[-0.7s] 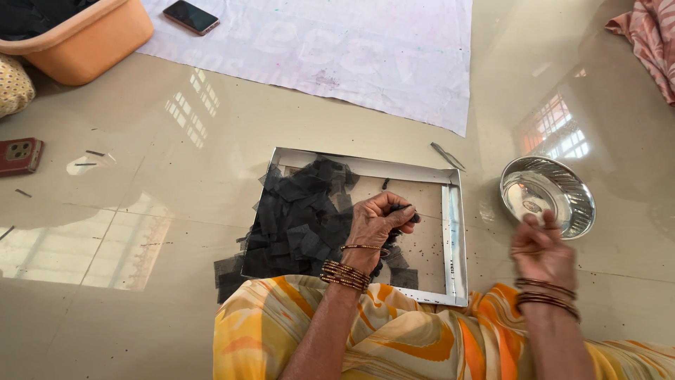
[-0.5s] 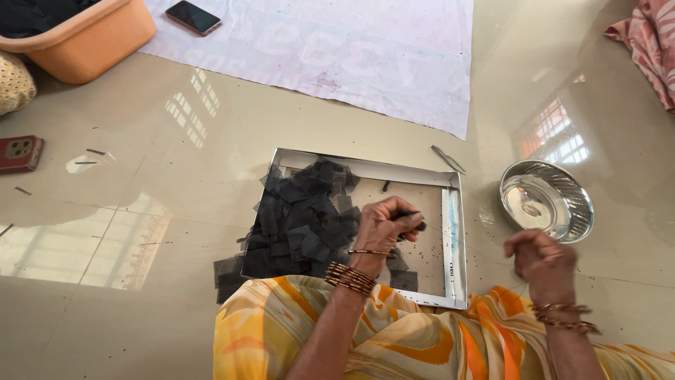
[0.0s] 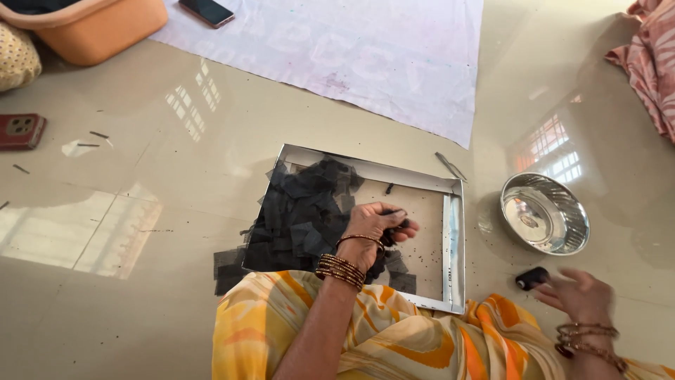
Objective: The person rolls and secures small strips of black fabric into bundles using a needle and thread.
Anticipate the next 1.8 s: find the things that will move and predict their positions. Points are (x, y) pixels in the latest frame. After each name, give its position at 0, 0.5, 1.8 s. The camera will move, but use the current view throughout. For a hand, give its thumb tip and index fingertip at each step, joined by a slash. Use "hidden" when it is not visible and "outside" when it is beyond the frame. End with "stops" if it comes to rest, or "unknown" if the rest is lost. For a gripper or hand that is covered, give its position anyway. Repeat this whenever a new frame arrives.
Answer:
black fabric bundle: (392, 228) (375, 225) (396, 238)
small rolled black fabric strip: (389, 189) (389, 189) (424, 231)
left hand: (403, 212)/(407, 214) (389, 198)/(389, 200) (417, 223)/(415, 223)
right hand: (558, 274)/(555, 268) (420, 208)/(408, 196) (432, 238)/(430, 229)

